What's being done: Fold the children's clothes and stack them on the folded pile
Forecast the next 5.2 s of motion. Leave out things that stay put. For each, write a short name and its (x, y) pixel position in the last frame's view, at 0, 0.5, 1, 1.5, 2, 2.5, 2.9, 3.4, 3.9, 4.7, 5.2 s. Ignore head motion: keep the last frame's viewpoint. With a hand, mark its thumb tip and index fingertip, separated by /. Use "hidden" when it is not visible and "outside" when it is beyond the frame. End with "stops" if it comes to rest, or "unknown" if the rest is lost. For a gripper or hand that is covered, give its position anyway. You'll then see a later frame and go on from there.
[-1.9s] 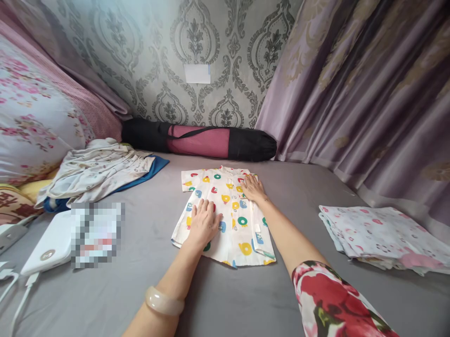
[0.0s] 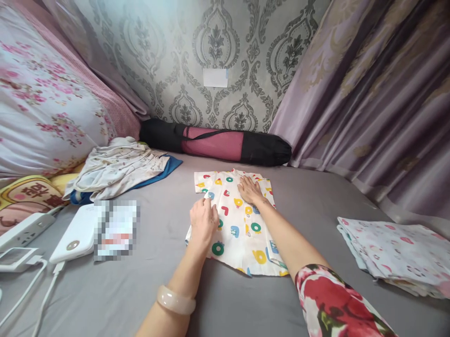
white child's shirt with colorful letters: (235, 221) (233, 220) (233, 220) (232, 222) (230, 223) (240, 222) (246, 221) stops
left hand: (213, 206)/(213, 204) (202, 207)/(201, 209) (200, 204)/(200, 206) (200, 207)/(200, 211) (201, 210)/(202, 213) (218, 210)/(217, 214) (230, 210)/(229, 214) (222, 213)/(227, 210) (228, 222)/(231, 210) (231, 225)/(240, 215) (230, 224)/(239, 215)
right hand: (240, 183)/(241, 177) (239, 183)/(240, 177) (236, 182)/(237, 176) (197, 184)/(199, 185) (203, 182)/(202, 181) (234, 182)/(234, 183) (246, 191)/(246, 191) (239, 182)/(236, 177) (223, 178)/(227, 173) (228, 176)/(231, 171) (224, 175)/(228, 170)

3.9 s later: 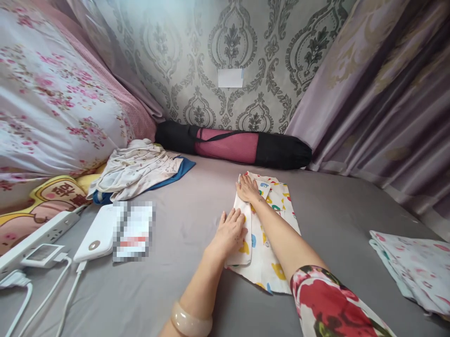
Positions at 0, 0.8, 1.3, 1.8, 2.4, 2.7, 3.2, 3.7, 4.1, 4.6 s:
left hand: (243, 230)/(246, 217) (247, 233)/(256, 222) (245, 232)/(255, 223) (244, 233)/(253, 222) (247, 230)/(254, 224) (248, 230)/(254, 224) (248, 230)/(255, 224) (248, 231)/(255, 224) (248, 231)/(255, 225) (248, 233)/(252, 231)
right hand: (237, 182)/(240, 176) (241, 180)/(244, 174) (238, 178)/(242, 173) (243, 179)/(244, 174) (250, 182)/(252, 177) (251, 185)/(254, 180) (256, 183)/(260, 178) (263, 181)/(271, 179) (262, 186)/(263, 180) (255, 197)/(254, 189)

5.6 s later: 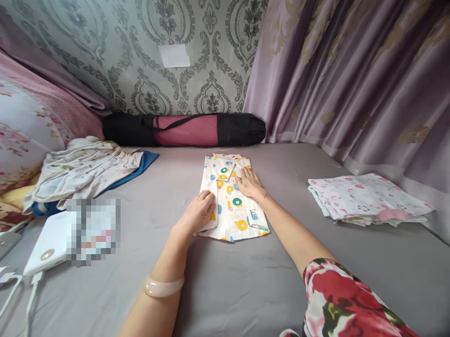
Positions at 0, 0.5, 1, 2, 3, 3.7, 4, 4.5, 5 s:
white child's shirt with colorful letters: (229, 197) (229, 197) (229, 197) (229, 190) (231, 184) stops
left hand: (212, 204)/(216, 200) (213, 205)/(217, 206) (235, 235)/(230, 225) (230, 222)/(228, 224) (211, 200)/(209, 203) (204, 202)/(209, 192) (206, 200)/(207, 195) (218, 206)/(218, 194) (218, 202)/(215, 189)
right hand: (237, 177)/(242, 169) (235, 182)/(238, 172) (237, 188)/(236, 177) (240, 225)/(244, 216) (259, 199)/(261, 202) (248, 195)/(237, 193) (247, 193)/(235, 186) (223, 214)/(217, 199) (229, 207)/(221, 196)

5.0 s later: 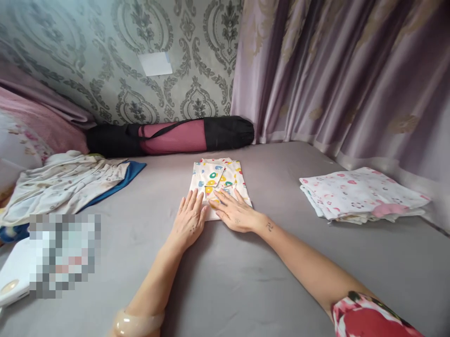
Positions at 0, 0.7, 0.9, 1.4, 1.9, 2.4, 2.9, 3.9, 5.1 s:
left hand: (206, 210)/(203, 196) (207, 211)/(208, 200) (205, 208)/(211, 194) (210, 208)/(212, 195) (214, 211)/(211, 197) (209, 209)/(207, 197) (203, 205)/(199, 194) (216, 217)/(219, 204) (194, 204)/(200, 200)
right hand: (215, 214)/(208, 202) (215, 217)/(209, 204) (215, 222)/(206, 210) (221, 210)/(212, 200) (218, 216)/(210, 204) (225, 210)/(219, 197) (234, 199)/(234, 186) (224, 211)/(222, 197) (250, 199)/(238, 199)

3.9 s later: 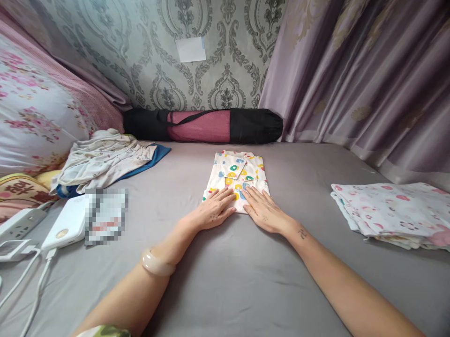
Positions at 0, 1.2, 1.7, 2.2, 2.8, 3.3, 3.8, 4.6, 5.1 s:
white child's shirt with colorful letters: (238, 182) (239, 176) (240, 198) (241, 207) (238, 197) stops
left hand: (236, 210)/(239, 198) (215, 193)/(220, 190) (205, 219)/(211, 217) (206, 209)/(209, 204) (215, 183)/(211, 184) (211, 181)/(211, 185) (209, 182)/(210, 183) (212, 184)/(207, 183) (233, 191)/(232, 178)
right hand: (244, 206)/(242, 191) (273, 197)/(259, 196) unknown

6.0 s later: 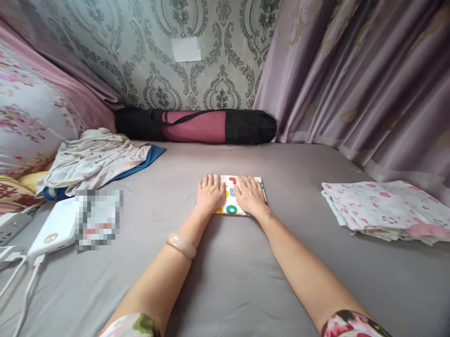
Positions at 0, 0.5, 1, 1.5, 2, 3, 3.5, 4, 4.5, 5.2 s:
left hand: (224, 184)/(218, 176) (215, 184)/(211, 177) (231, 193)/(225, 184) (231, 187)/(226, 177) (233, 187)/(232, 178) (229, 185)/(228, 177) (226, 183)/(221, 175) (223, 185)/(218, 178) (216, 189)/(211, 179) (226, 197)/(226, 188)
right hand: (236, 186)/(239, 178) (249, 185)/(256, 178) (235, 193)/(237, 181) (239, 188)/(239, 176) (237, 189)/(235, 178) (238, 187)/(238, 177) (244, 185)/(248, 175) (244, 184)/(248, 177) (246, 188)/(249, 178) (232, 193)/(234, 182)

